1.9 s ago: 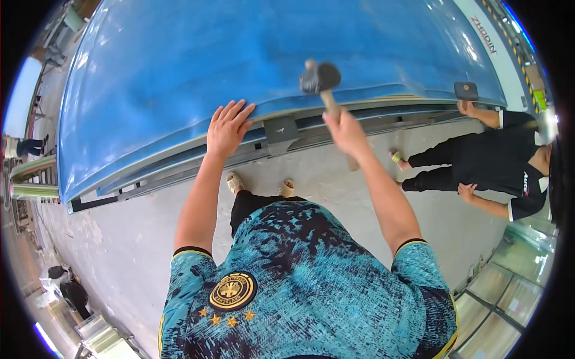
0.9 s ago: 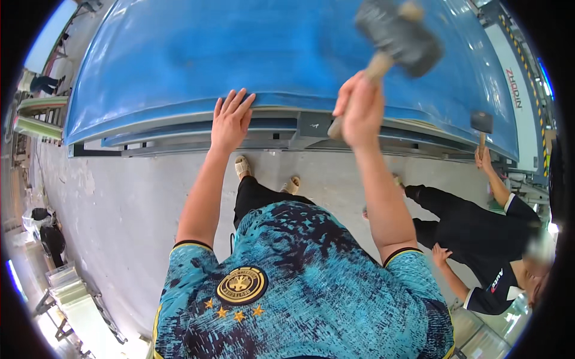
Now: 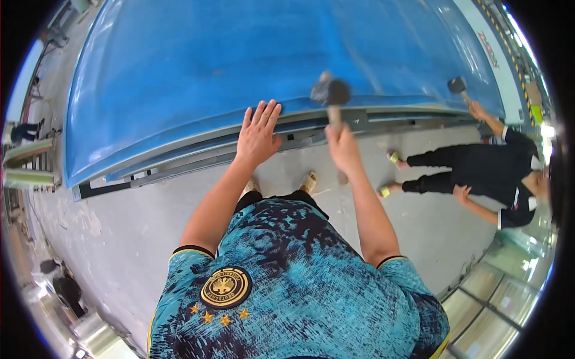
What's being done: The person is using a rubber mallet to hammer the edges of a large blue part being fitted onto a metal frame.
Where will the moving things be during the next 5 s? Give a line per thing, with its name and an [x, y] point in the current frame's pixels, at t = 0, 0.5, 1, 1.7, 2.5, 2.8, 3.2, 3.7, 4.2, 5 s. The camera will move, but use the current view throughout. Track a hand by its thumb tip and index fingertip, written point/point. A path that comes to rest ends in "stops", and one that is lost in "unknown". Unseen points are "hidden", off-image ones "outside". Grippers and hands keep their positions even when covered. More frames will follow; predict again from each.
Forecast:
black rubber mallet with wooden handle: [333, 109] [306, 82] [284, 108] [388, 103] [123, 171] [88, 199] [74, 200] [58, 191] [48, 197] [17, 214]
left hand: [275, 135]/[276, 105] [235, 146]/[233, 117] [223, 157]/[215, 131] [223, 288]/[214, 289] [180, 308]/[177, 305] [167, 302]/[167, 300] [126, 282]/[129, 281] [69, 231]/[72, 231] [39, 162]/[39, 154] [43, 161]/[42, 163]
right hand: [336, 117]/[341, 118] [287, 110]/[296, 117] [289, 118]/[300, 127] [381, 112]/[375, 123] [125, 179]/[140, 183] [89, 203]/[100, 207] [74, 205]/[80, 210] [58, 193]/[61, 196] [47, 196]/[49, 199] [20, 204]/[24, 205]

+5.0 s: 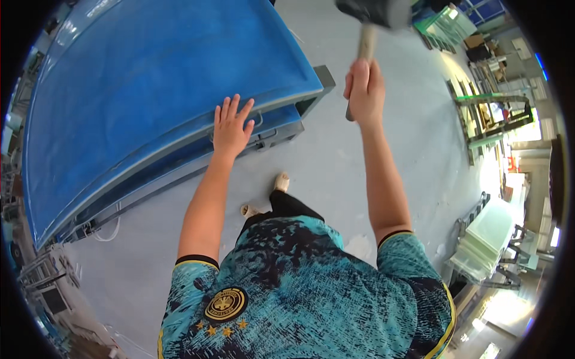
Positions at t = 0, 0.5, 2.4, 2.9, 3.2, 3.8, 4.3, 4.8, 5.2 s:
black rubber mallet with wooden handle: [368, 36] [394, 62] [312, 54] [257, 83] [258, 102] [275, 52] [243, 102] [237, 74] [258, 46]
left hand: [252, 119]/[253, 100] [252, 116]/[255, 96] [208, 134]/[199, 113] [208, 141]/[198, 121] [203, 142]/[193, 124] [201, 140]/[190, 124] [202, 139]/[191, 121] [201, 140]/[187, 122] [200, 138]/[183, 120]
right hand: [353, 69]/[349, 80] [358, 79]/[354, 84] [290, 84]/[297, 86] [274, 106]/[282, 106] [277, 107]/[287, 110] [271, 91]/[278, 94] [261, 112]/[270, 106] [270, 97]/[277, 89] [291, 89]/[298, 84]

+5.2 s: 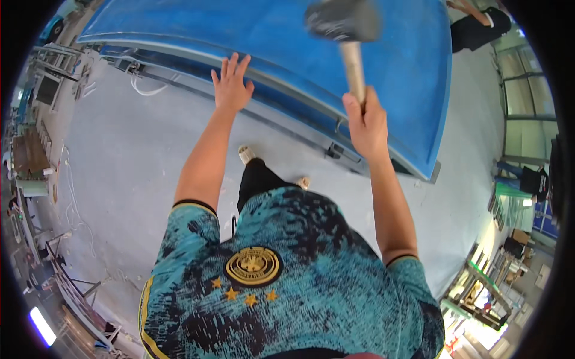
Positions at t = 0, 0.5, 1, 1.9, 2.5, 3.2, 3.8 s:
black rubber mallet with wooden handle: [350, 49] [401, 119] [410, 131] [271, 101] [177, 48] [89, 30] [65, 33]
left hand: [249, 80]/[250, 56] [255, 79]/[259, 50] [251, 81]/[252, 49] [201, 225]/[192, 228] [125, 173]/[127, 174] [75, 52]/[77, 52] [85, 39]/[90, 28]
right hand: [343, 106]/[354, 108] [396, 142]/[400, 145] [410, 171]/[418, 167] [256, 117]/[263, 131] [173, 50]/[172, 67] [86, 36]/[87, 40] [63, 39]/[66, 41]

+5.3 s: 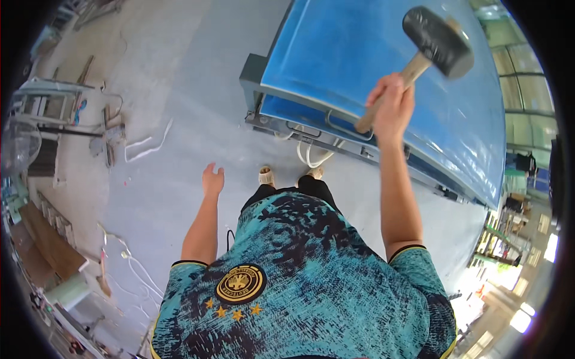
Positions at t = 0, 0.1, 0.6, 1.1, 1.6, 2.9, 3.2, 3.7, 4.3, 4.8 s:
black rubber mallet with wooden handle: [420, 62] [360, 91] [375, 80] [430, 75] [455, 112] [410, 127] [474, 153] [416, 135] [481, 124] [454, 155]
left hand: [222, 167]/[215, 161] [230, 136]/[223, 127] [282, 74]/[284, 59] [281, 74]/[283, 58] [280, 75]/[282, 57] [281, 72]/[281, 52] [311, 94]/[319, 75] [348, 130]/[362, 109] [353, 129]/[364, 102] [418, 172]/[415, 157]
right hand: [380, 81]/[372, 90] [359, 100]/[358, 106] [370, 97]/[376, 107] [396, 91]/[403, 102] [404, 109]/[407, 116] [412, 149]/[419, 154] [446, 151]/[445, 156] [433, 161]/[437, 166] [458, 145]/[455, 153] [435, 193]/[434, 191]

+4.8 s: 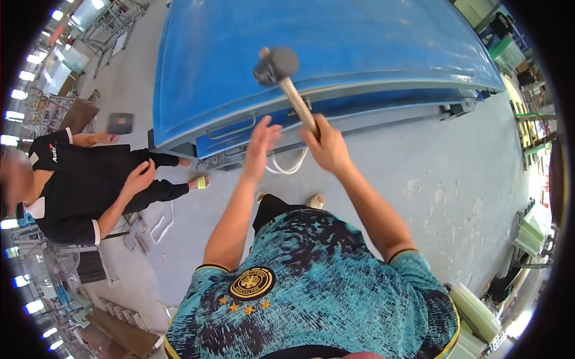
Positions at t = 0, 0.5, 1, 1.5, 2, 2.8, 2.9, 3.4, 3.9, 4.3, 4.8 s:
black rubber mallet with wooden handle: [286, 85] [353, 110] [291, 41] [285, 71] [274, 33] [287, 32] [307, 23] [314, 72] [315, 41] [323, 33] [353, 8]
left hand: [263, 131]/[263, 121] [327, 114]/[331, 105] [233, 102]/[218, 99] [232, 117]/[205, 115] [521, 192]/[539, 183] [374, 193]/[364, 157] [226, 109]/[220, 90] [265, 87]/[258, 81] [265, 92]/[254, 87] stops
right hand: [297, 133]/[307, 130] [345, 129]/[347, 136] [295, 48]/[301, 51] [301, 70]/[310, 65] [302, 56]/[310, 50] [303, 52]/[311, 48] [312, 52]/[318, 50] [335, 77]/[340, 72] [339, 56]/[343, 51] [343, 50]/[347, 46] [359, 31]/[366, 31]

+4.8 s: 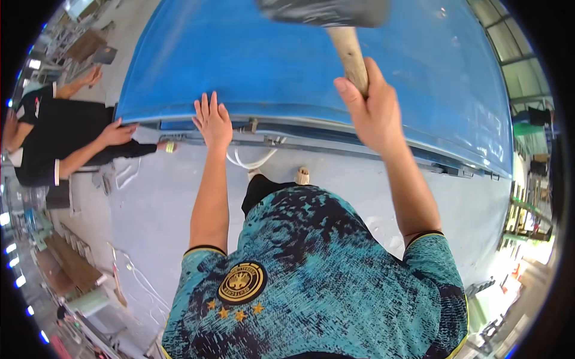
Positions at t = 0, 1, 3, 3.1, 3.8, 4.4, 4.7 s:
black rubber mallet with wooden handle: [343, 38] [327, 119] [501, 165] [508, 166] [476, 153] [497, 167] [460, 158]
left hand: [222, 105]/[214, 93] [233, 121]/[227, 101] [406, 139]/[414, 132] [404, 139]/[412, 133] [399, 138]/[407, 132] [377, 133]/[392, 132] [383, 135]/[394, 133]
right hand: [331, 79]/[350, 78] [329, 144]/[343, 151] [489, 175]/[485, 181] [496, 174]/[490, 179] [473, 165]/[467, 173] [481, 167]/[471, 171] [446, 166]/[439, 174]

